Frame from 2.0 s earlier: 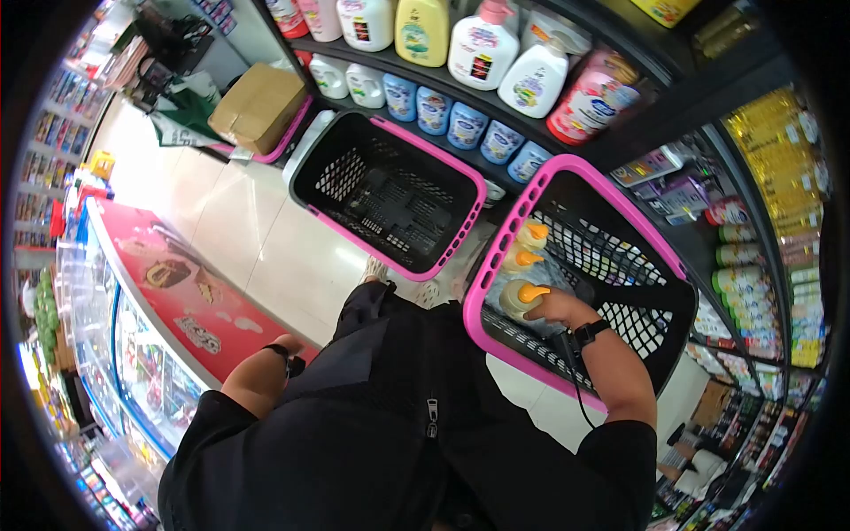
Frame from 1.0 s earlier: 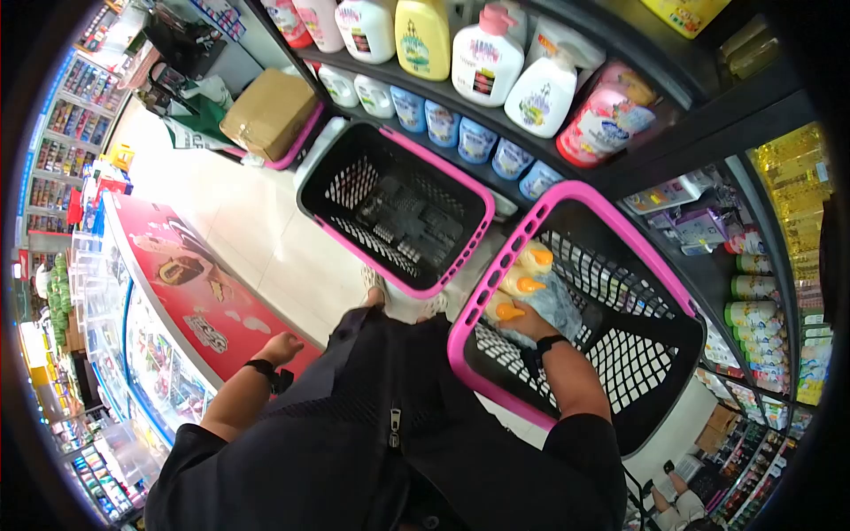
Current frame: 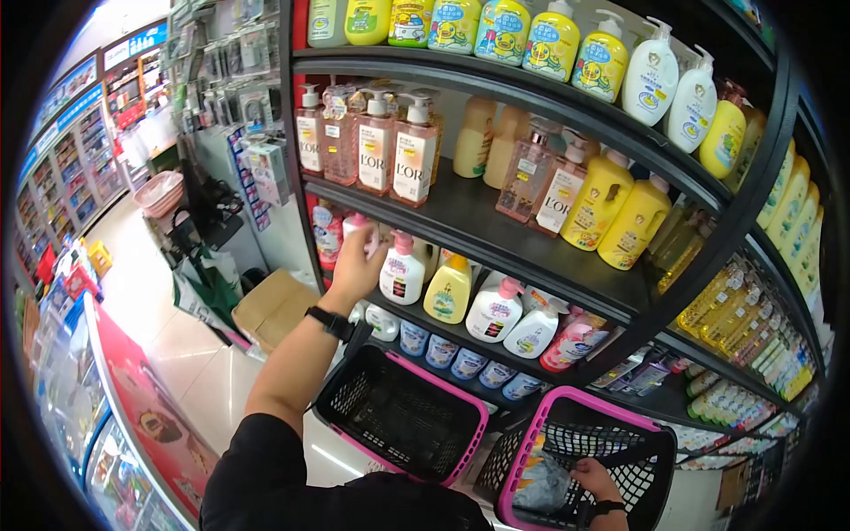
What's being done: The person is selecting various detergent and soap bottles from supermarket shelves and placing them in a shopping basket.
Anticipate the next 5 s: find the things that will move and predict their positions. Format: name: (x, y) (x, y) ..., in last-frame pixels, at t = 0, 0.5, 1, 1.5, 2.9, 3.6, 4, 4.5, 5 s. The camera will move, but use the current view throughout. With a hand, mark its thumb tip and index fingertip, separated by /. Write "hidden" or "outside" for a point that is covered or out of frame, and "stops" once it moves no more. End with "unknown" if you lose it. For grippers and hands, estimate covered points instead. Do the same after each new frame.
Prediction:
pink L'Oreal pump bottle with white label: (413, 159) (414, 154) (417, 152) (424, 160) (575, 454) (546, 454) (552, 456) hidden hidden
left hand: (385, 248)/(371, 229) (425, 194)/(387, 163) (426, 186)/(391, 159) (438, 201)/(406, 176) (354, 481)/(346, 469) (337, 520)/(324, 515) (327, 492)/(314, 484) (362, 222)/(345, 200) (384, 180)/(353, 154)
right hand: (570, 475)/(580, 465) (556, 512)/(568, 500) (542, 512)/(554, 503) (540, 504)/(553, 494) (573, 461)/(574, 447) (541, 455)/(549, 441) (546, 462)/(562, 447) (593, 473)/(602, 465) (543, 525)/(553, 524)

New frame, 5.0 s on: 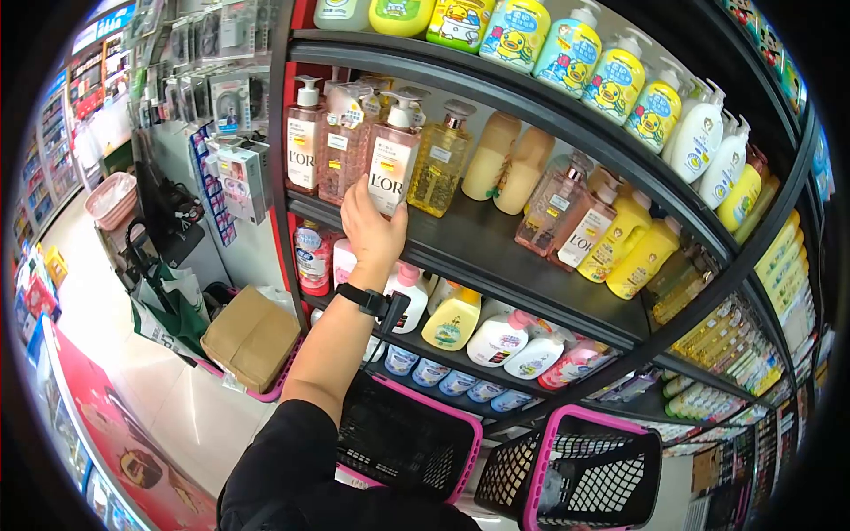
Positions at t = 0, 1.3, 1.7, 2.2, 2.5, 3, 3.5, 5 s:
pink L'Oreal pump bottle with white label: (390, 163) (557, 451) (609, 469) (576, 475) (542, 477) (534, 473) stops
left hand: (400, 206)/(366, 174) (526, 476)/(536, 434) (585, 487)/(587, 455) (427, 493)/(416, 486) outside outside outside unknown
right hand: outside/(576, 529) (566, 458)/(581, 425) (615, 485)/(618, 459) (574, 480)/(575, 465) (542, 485)/(546, 466) (533, 477)/(539, 463) (531, 482)/(539, 463) unknown

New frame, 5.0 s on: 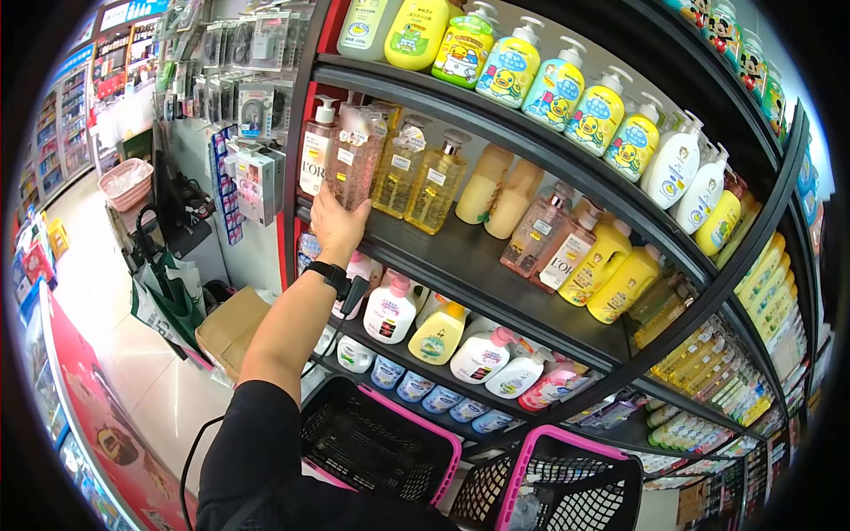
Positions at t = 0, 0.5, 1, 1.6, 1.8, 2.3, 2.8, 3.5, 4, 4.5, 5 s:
clear pink bottle with clear pump: hidden (359, 162) (421, 343) (492, 479) (520, 491) (601, 506) (528, 506) (509, 505) (513, 503) stops

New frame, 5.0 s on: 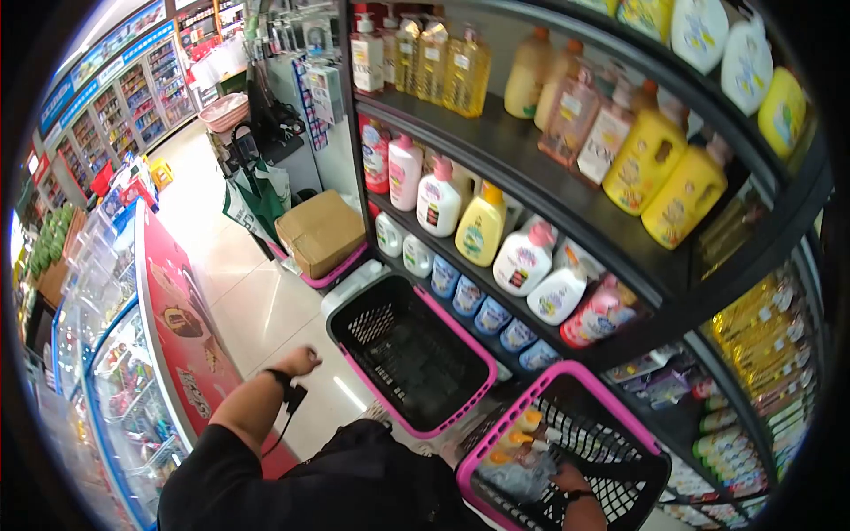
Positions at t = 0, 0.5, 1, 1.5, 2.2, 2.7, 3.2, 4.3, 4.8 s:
pink L'Oreal pump bottle with white label: (367, 58) (367, 58) (364, 50) (380, 61) (362, 98) (521, 415) (538, 486) (551, 491) (519, 473)
left hand: (321, 363)/(313, 356) (350, 77)/(339, 64) (377, 30)/(361, 30) (396, 30)/(369, 34) (354, 76)/(346, 66) (506, 433)/(521, 385) (505, 503)/(540, 467) (500, 451)/(518, 430) (290, 473)/(288, 471)
right hand: (547, 479)/(558, 470) (525, 485)/(543, 476) (498, 492)/(520, 488) (504, 489)/(516, 490) (522, 477)/(544, 473) (486, 433)/(537, 409) (550, 506)/(587, 472) (562, 507)/(585, 502) (522, 484)/(533, 474)

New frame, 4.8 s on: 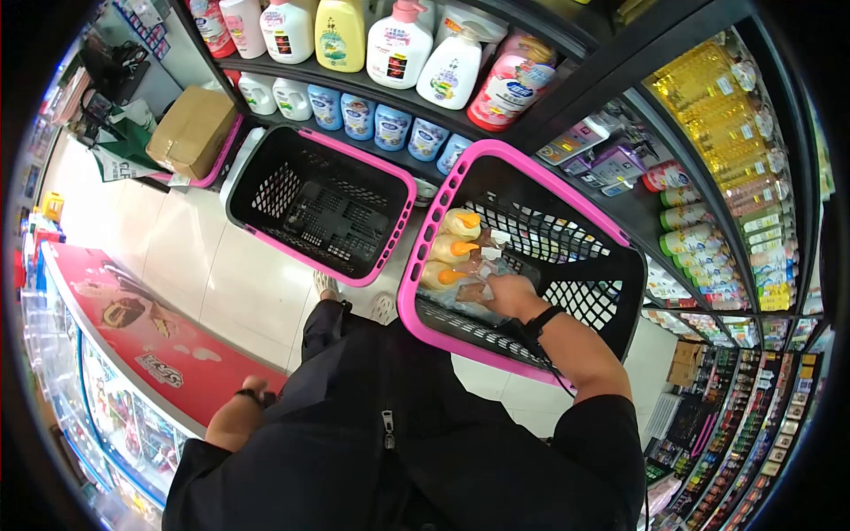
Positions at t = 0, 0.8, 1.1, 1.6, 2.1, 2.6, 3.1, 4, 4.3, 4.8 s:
pink L'Oreal pump bottle with white label: (478, 291) (479, 275) (481, 273) (476, 282) (472, 286) stops
pink detergent bottle with gold pump: (511, 84) (511, 84) (511, 84) (511, 84) (511, 84) (511, 84) (518, 78) (513, 89) (512, 89) (510, 140)
left hand: (268, 389)/(266, 388) (265, 363)/(263, 362) (270, 375)/(269, 378) (283, 379)/(283, 385) (287, 362)/(281, 369) (364, 160)/(364, 149) (529, 91)/(515, 43) (529, 103)/(522, 62) (522, 104)/(524, 65) (506, 185)/(539, 120)
right hand: (485, 303)/(494, 288) (465, 291)/(473, 269) (467, 292)/(474, 259) (472, 295)/(474, 268) (483, 296)/(482, 272) (475, 320)/(492, 304) (474, 327)/(478, 328) (476, 328)/(478, 335) (476, 329)/(477, 336) (561, 327)/(600, 300)

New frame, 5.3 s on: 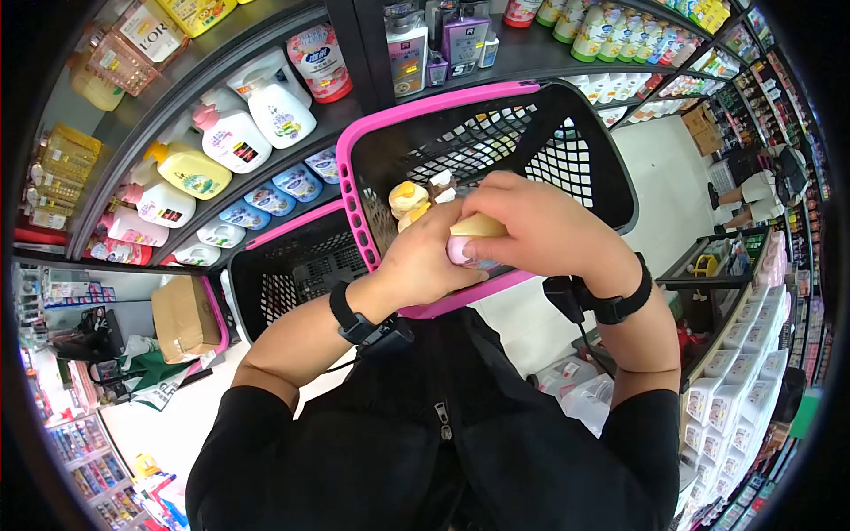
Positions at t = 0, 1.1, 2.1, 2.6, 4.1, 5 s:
pink detergent bottle with gold pump: (475, 246) (457, 255) stops
white spray bottle: (279, 112) (279, 112) (279, 112) (279, 112) (280, 115) (272, 173)
left hand: (479, 273)/(476, 210) (407, 255)/(402, 243) (406, 257)/(400, 248) (404, 258)/(400, 249) (284, 107)/(260, 97) (270, 187)/(257, 134)
right hand: (467, 254)/(475, 220) (475, 262)/(480, 240) (465, 264)/(451, 241) (456, 251)/(451, 246) (491, 269)/(493, 267) (433, 239)/(453, 168)

